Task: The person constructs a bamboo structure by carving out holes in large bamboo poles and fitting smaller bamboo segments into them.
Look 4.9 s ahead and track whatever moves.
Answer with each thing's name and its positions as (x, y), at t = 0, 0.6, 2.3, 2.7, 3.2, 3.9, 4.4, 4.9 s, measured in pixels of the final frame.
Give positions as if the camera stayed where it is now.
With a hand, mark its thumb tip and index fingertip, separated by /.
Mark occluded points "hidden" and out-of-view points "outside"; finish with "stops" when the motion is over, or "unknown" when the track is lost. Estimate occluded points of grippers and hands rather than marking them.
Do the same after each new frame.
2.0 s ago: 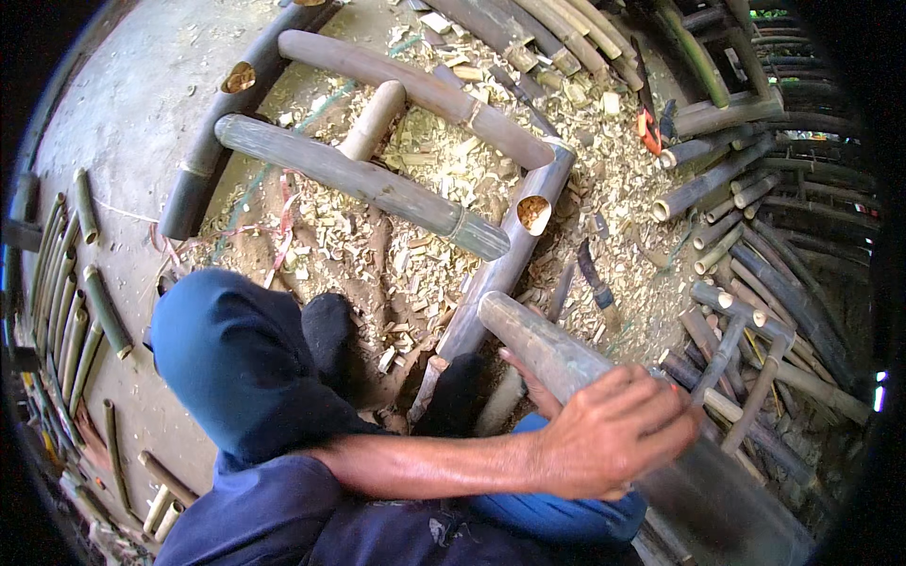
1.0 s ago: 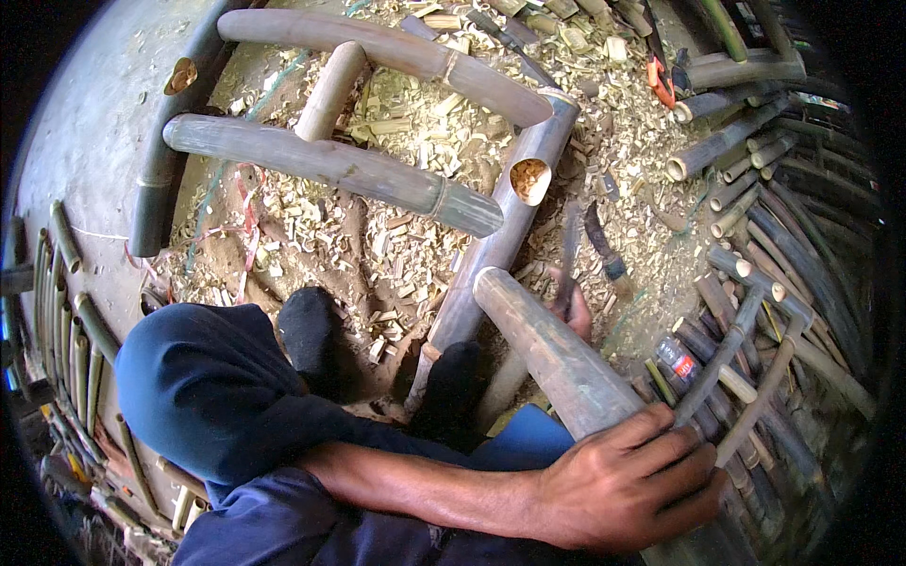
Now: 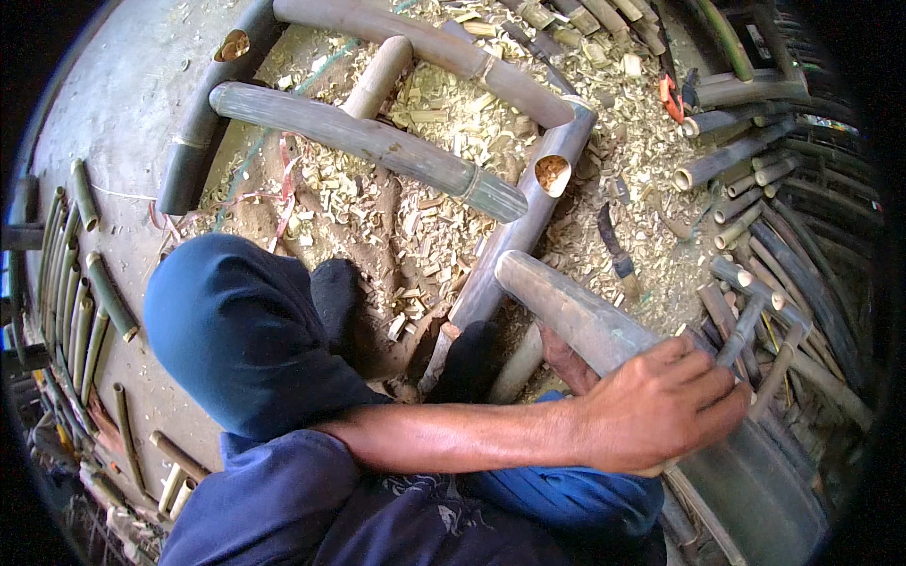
long thick bamboo pole: (687, 439) (735, 466) outside outside outside outside (669, 543) (669, 543)
straight knife with black handle: hidden hidden hidden hidden outside outside (643, 322) (508, 177)
short pale bamboo mallet: (517, 368) (517, 368) (517, 368) (517, 368) (517, 368) (517, 368) (517, 368) (539, 361)
left hand: (697, 439)/(729, 397) (678, 413)/(729, 383) (628, 168)/(628, 140) (581, 134)/(583, 121) (520, 116)/(524, 110) (499, 146)/(504, 138) (544, 330)/(589, 276) (475, 231)/(468, 228)
right hand: (664, 327)/(662, 315) (667, 369)/(666, 357) unknown

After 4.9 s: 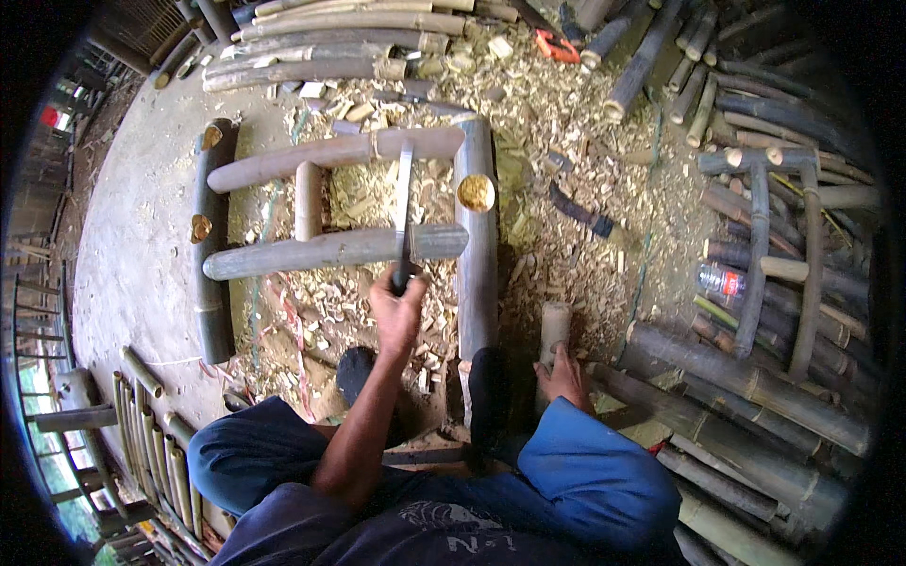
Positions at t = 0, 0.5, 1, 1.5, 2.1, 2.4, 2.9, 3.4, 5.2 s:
straight knife with black handle: (403, 226) (313, 225) (390, 222) (432, 251) (443, 258) stops
short pale bamboo mallet: (553, 351) (556, 347) (556, 347) (577, 308) (561, 293) (562, 293) (548, 309) (547, 288) (602, 278)
left hand: (419, 278)/(415, 278) (354, 273)/(368, 268) (388, 274)/(387, 279) (410, 257)/(383, 255) (417, 260)/(392, 259) (420, 261)/(394, 259) (425, 265)/(391, 255) (417, 268)/(384, 259) (416, 272)/(403, 254)
right hand: (533, 362)/(556, 341) (558, 386)/(591, 363) (564, 405)/(586, 375) (578, 350)/(588, 323) (581, 337)/(568, 314) (579, 340)/(569, 314) (555, 340)/(564, 285) (559, 329)/(554, 274) (619, 289)/(600, 290)

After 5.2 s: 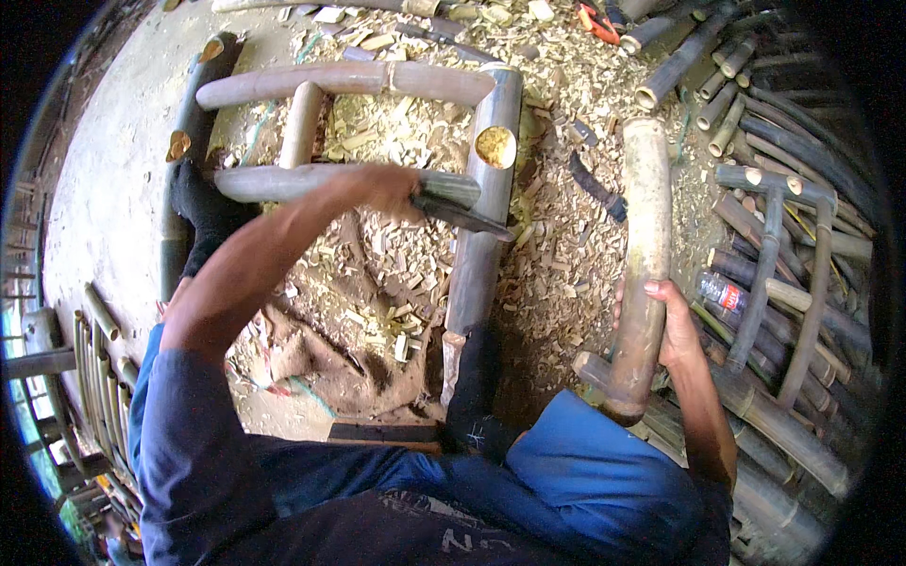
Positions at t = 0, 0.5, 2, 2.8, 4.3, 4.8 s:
straight knife with black handle: (453, 214) (439, 286) (424, 271) (428, 268) (451, 295) (457, 203)
short pale bamboo mallet: (646, 266) (627, 277) (538, 287) (499, 374) (592, 207) (608, 266)
left hand: (420, 223)/(408, 202) (399, 288)/(393, 264) (381, 271)/(381, 264) (379, 265)/(381, 252) (430, 329)/(412, 315) (434, 207)/(395, 204)
right hand: (652, 283)/(625, 281) (623, 305)/(614, 298) (566, 309)/(551, 274) (542, 330)/(529, 310) (593, 264)/(622, 215) (603, 289)/(607, 261)

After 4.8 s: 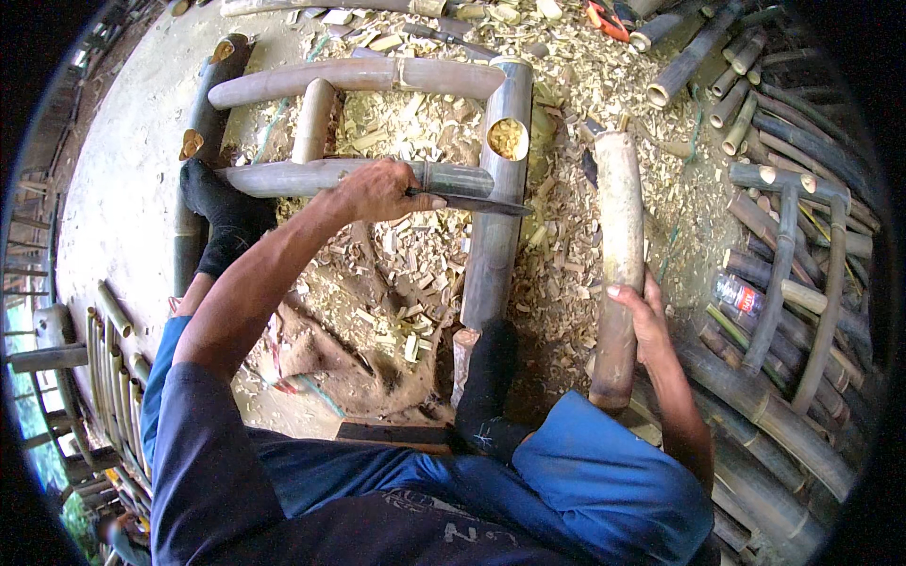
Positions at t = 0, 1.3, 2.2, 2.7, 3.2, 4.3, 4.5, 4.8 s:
straight knife with black handle: (467, 202) (455, 211) (454, 217) (464, 217) (468, 210) (452, 272) (439, 266) (443, 265)
short pale bamboo mallet: (621, 266) (602, 258) (664, 233) (641, 247) (624, 287) (526, 341) (550, 284) (552, 279)
left hand: (444, 206)/(405, 203) (440, 222)/(400, 204) (438, 226)/(402, 205) (443, 230)/(410, 225) (426, 211)/(421, 193) (401, 263)/(399, 263) stops
right hand: (616, 289)/(620, 260) (601, 328)/(608, 276) (616, 329)/(627, 275) (596, 335)/(618, 279) (617, 333)/(604, 321) (571, 327)/(552, 292) (577, 307)/(561, 266) (579, 305)/(565, 266)

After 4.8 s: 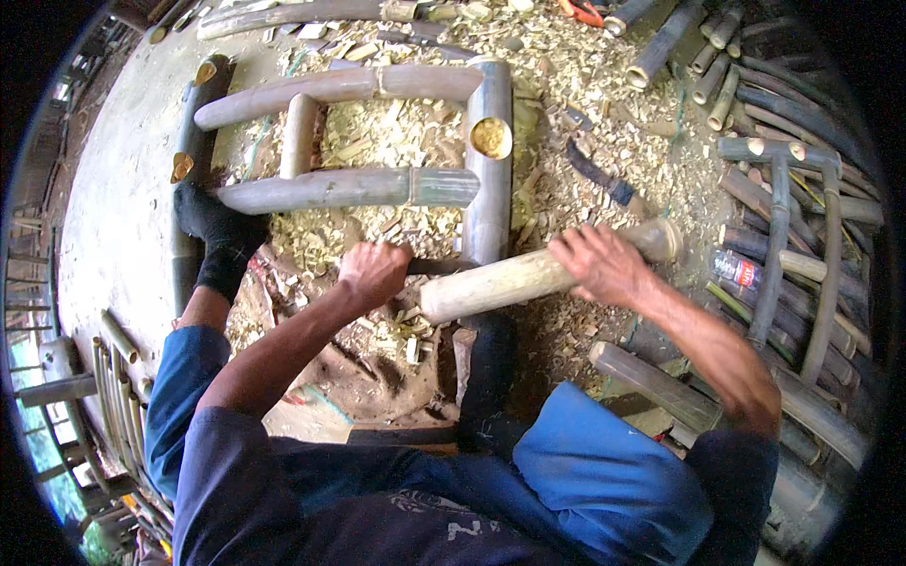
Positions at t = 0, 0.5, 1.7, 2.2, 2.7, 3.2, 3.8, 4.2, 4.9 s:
straight knife with black handle: (436, 266) (447, 266) (425, 181) (440, 210) (437, 213) (439, 214) (438, 217) (445, 250) (437, 266)
short pale bamboo mallet: (545, 270) (517, 353) (514, 335) (607, 259) (585, 251) (587, 234) (557, 292) (608, 249) (541, 281)
small gray bamboo chip: hidden hidden (473, 166) (441, 138) stops
left hand: (398, 265)/(393, 267) (397, 262)/(393, 262) (419, 231)/(414, 233) (413, 218)/(380, 211) (406, 220)/(378, 211) (410, 223)/(372, 208) (416, 238)/(383, 222) (408, 259)/(395, 242) (382, 265)/(383, 262)
right hand: (575, 294)/(557, 256) (561, 309)/(542, 283) (563, 368)/(558, 313) (594, 312)/(607, 268) (577, 311)/(595, 258) (554, 310)/(588, 253) (557, 335)/(561, 291) (603, 300)/(607, 253) (571, 298)/(544, 249)

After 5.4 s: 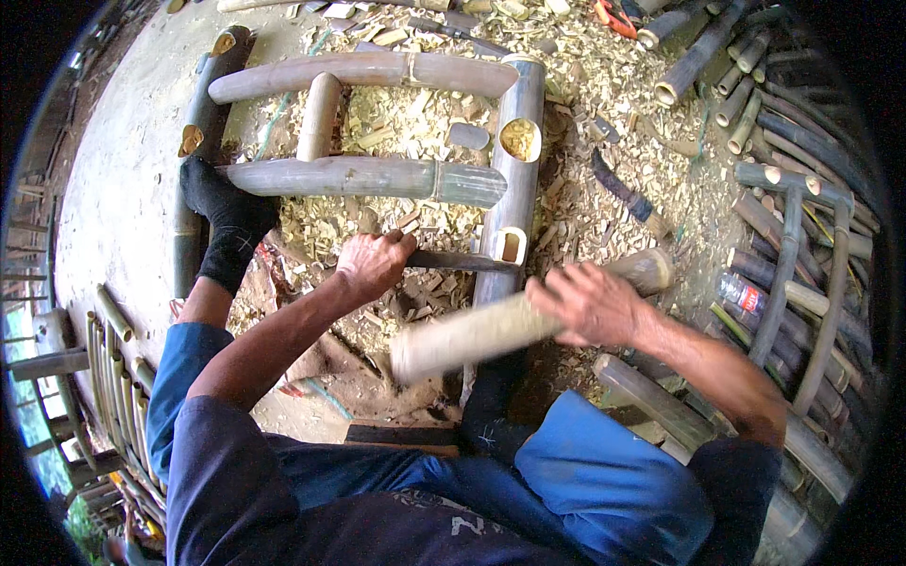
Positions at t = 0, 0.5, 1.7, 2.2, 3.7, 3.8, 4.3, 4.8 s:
straight knife with black handle: (456, 262) (452, 257) (448, 226) (492, 230) (494, 229) (500, 234) (482, 245) (464, 271)
short pale bamboo mallet: (527, 317) (533, 291) (568, 298) (616, 282) (644, 290) (619, 330) (640, 299) (598, 302)
left hand: (395, 256)/(398, 248) (397, 248)/(403, 239) (426, 232)/(389, 226) (465, 240)/(427, 234) (464, 232)/(424, 227) (467, 232)/(425, 229) (450, 254)/(435, 242) (427, 264)/(421, 262)
right hand: (560, 325)/(534, 287) (564, 287)/(547, 258) (567, 331)/(580, 267) (601, 318)/(627, 258) (618, 334)/(652, 278) (607, 348)/(631, 291) (626, 330)/(639, 290) (607, 346)/(622, 285)

